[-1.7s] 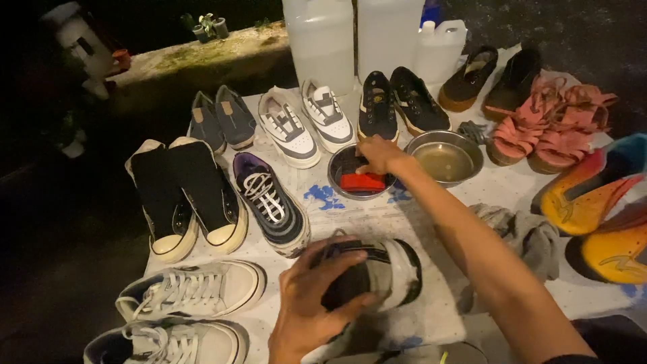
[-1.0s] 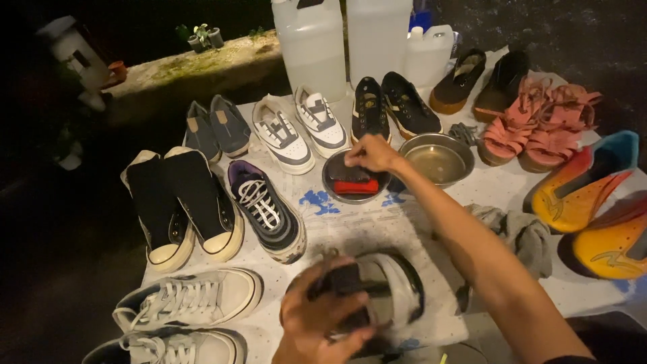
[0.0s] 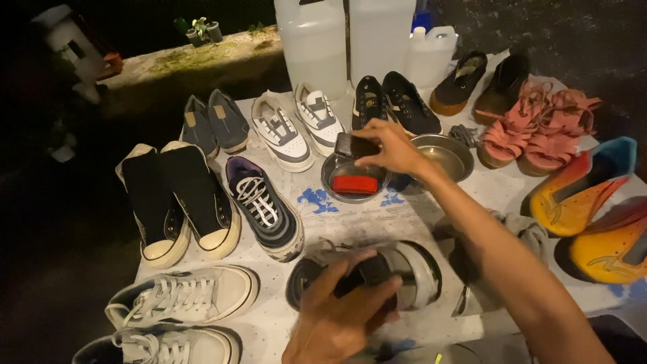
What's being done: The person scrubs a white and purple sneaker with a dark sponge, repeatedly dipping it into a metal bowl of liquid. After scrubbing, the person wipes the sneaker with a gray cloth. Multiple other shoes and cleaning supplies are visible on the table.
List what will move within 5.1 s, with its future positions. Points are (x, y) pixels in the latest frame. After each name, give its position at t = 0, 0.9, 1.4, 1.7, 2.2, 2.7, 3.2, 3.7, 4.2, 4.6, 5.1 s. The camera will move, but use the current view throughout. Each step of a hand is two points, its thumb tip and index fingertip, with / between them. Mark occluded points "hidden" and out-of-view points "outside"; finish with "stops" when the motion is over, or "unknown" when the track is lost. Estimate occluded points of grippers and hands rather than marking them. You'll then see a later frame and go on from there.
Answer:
gray, white and purple sneaker: (364, 278) (341, 287) stops
dark scrubbing sponge brush: (357, 147) (350, 171) (352, 170) (351, 173) (353, 166) (350, 177) (352, 158) (355, 167) (378, 136) (433, 154) (431, 155)
left hand: (400, 305)/(392, 281) (413, 279)/(420, 253) (419, 276)/(425, 257) (419, 272)/(424, 251) (420, 279)/(429, 253) stops
right hand: (357, 165)/(349, 133) (351, 178)/(344, 168) (353, 177)/(345, 163) (353, 182)/(345, 168) (356, 175)/(347, 162) (356, 182)/(344, 171) (356, 168)/(350, 146) (360, 175)/(348, 161) (382, 148)/(379, 130) (436, 167)/(435, 152) (432, 164)/(431, 150)

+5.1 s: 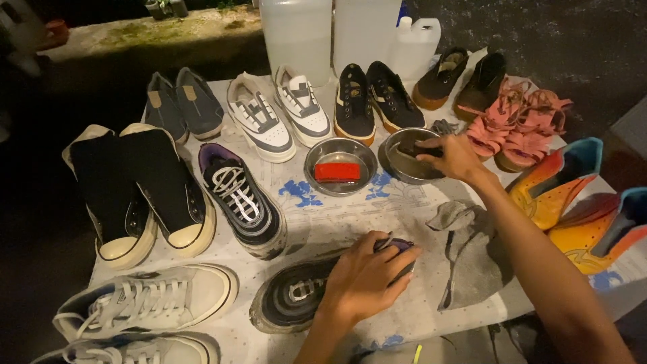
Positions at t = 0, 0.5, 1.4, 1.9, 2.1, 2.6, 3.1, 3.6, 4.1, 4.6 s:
gray, white and purple sneaker: (326, 287) (330, 283) (374, 237) (375, 234) (380, 233) (387, 239) (391, 245) (393, 244) (379, 241) (378, 240)
dark scrubbing sponge brush: (417, 149) (425, 136) (433, 133) (430, 135) (430, 134) (428, 135) (428, 135) (427, 139) (426, 138) (431, 132)
left hand: (409, 275)/(417, 250) (410, 271)/(421, 247) (403, 235)/(406, 218) (392, 227)/(403, 203) (391, 224)/(395, 191) (385, 209)/(365, 165) (388, 207)/(365, 163) (392, 204)/(372, 159) (399, 185)/(387, 149) (401, 184)/(391, 150)
right hand: (417, 158)/(416, 144) (423, 150)/(434, 119) (436, 145)/(443, 121) (432, 149)/(439, 124) (433, 149)/(439, 123) (430, 151)/(437, 124) (432, 150)/(434, 125) (429, 153)/(430, 129) (433, 150)/(427, 134) (438, 147)/(430, 127)

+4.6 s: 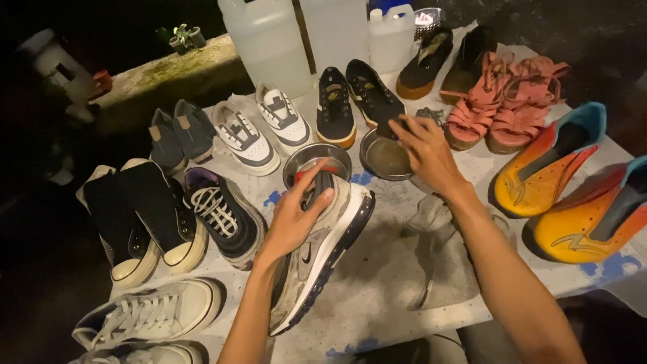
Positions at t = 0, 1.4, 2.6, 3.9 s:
gray, white and purple sneaker: (320, 248) (327, 256) (328, 265) (333, 264)
dark scrubbing sponge brush: (390, 128) (398, 129) (403, 128) (421, 242)
left hand: (336, 190)/(329, 156) (354, 206)/(347, 167) (354, 222)/(349, 182) (382, 246)/(387, 201)
right hand: (402, 142)/(387, 124) (400, 138)/(391, 117) (402, 129)/(398, 97) (416, 281)/(416, 223)

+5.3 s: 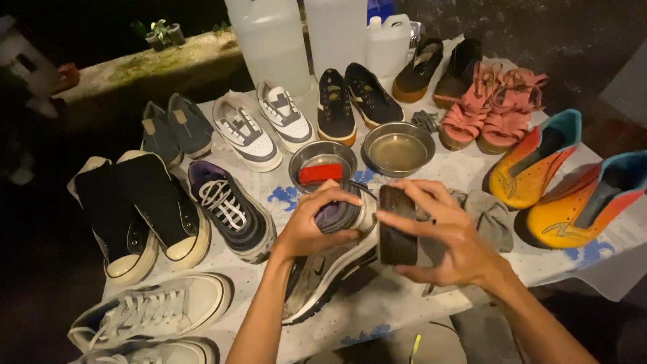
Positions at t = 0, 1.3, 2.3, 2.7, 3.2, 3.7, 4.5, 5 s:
gray, white and purple sneaker: (333, 255) (337, 254) (328, 251) (327, 248) (326, 248) (327, 249) (324, 244) (329, 249)
dark scrubbing sponge brush: (398, 225) (415, 199) (406, 203) (403, 212) (403, 214) (400, 223) (380, 240) (405, 220)
left hand: (361, 236)/(360, 205) (365, 239)/(362, 207) (351, 221)/(346, 189) (349, 218)/(345, 184) (343, 215)/(341, 188) (346, 216)/(343, 190) (345, 214)/(342, 187) (352, 224)/(348, 191)
right hand: (392, 267)/(381, 217) (399, 227)/(405, 182) (389, 233)/(398, 194) (385, 242)/(389, 208) (376, 238)/(389, 207) (374, 247)/(391, 214) (355, 261)/(370, 235) (393, 250)/(397, 215)

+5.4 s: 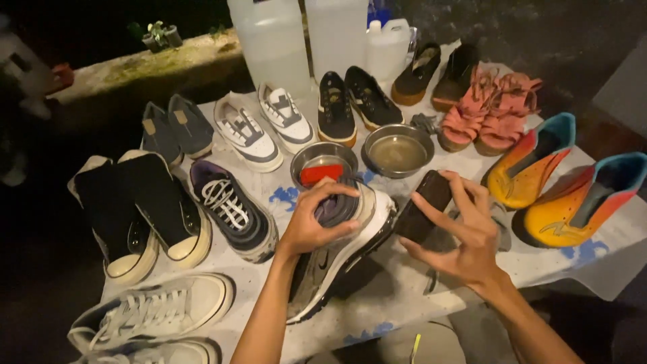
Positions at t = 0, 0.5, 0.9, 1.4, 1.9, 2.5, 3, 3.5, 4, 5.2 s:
gray, white and purple sneaker: (337, 251) (343, 254) (344, 254) (346, 256) (347, 256) (346, 256) (349, 255) (351, 256) (354, 261) (359, 261)
dark scrubbing sponge brush: (423, 207) (426, 199) (428, 196) (429, 200) (423, 201) (423, 195) (423, 191) (420, 191) (419, 197) (424, 208)
left hand: (361, 227)/(357, 196) (365, 233)/(360, 202) (369, 233)/(365, 203) (367, 234)/(363, 205) (369, 233)/(365, 206) (370, 233)/(366, 205) (374, 232)/(370, 205) (374, 233)/(371, 207) (379, 239)/(377, 212) (386, 243)/(389, 219)
right hand: (405, 232)/(413, 198) (412, 224)/(419, 186) (415, 222)/(417, 184) (415, 225)/(420, 186) (409, 233)/(413, 193) (409, 221)/(413, 181) (408, 221)/(413, 180) (407, 222)/(407, 180) (408, 226)/(403, 187) (425, 243)/(408, 201)

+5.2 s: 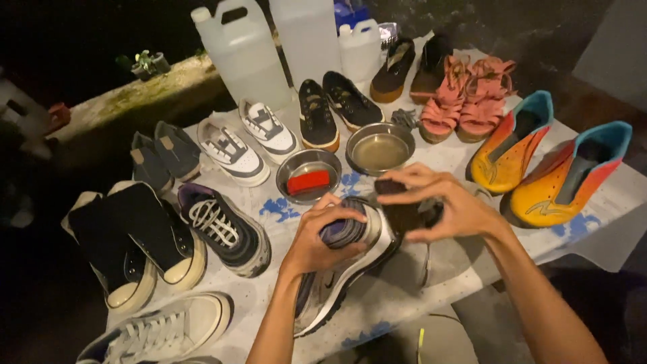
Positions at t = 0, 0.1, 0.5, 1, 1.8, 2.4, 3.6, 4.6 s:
gray, white and purple sneaker: (340, 266) (341, 269) (336, 264) (331, 264) (325, 264) (314, 257) (339, 270) (333, 280)
dark scrubbing sponge brush: (397, 206) (392, 194) (390, 209) (390, 200) (385, 200) (377, 187) (377, 189) (383, 198)
left hand: (365, 245)/(364, 221) (367, 245)/(364, 221) (360, 241)/(356, 215) (352, 237)/(345, 214) (337, 240)/(324, 217) (316, 231)/(300, 208) (354, 260)/(344, 239) (377, 298)/(390, 295)
right hand: (402, 241)/(381, 201) (389, 227)/(373, 188) (394, 249)/(372, 206) (386, 238)/(376, 197) (386, 237)/(367, 191) (374, 217)/(367, 172) (375, 219)/(358, 179) (368, 237)/(367, 192)

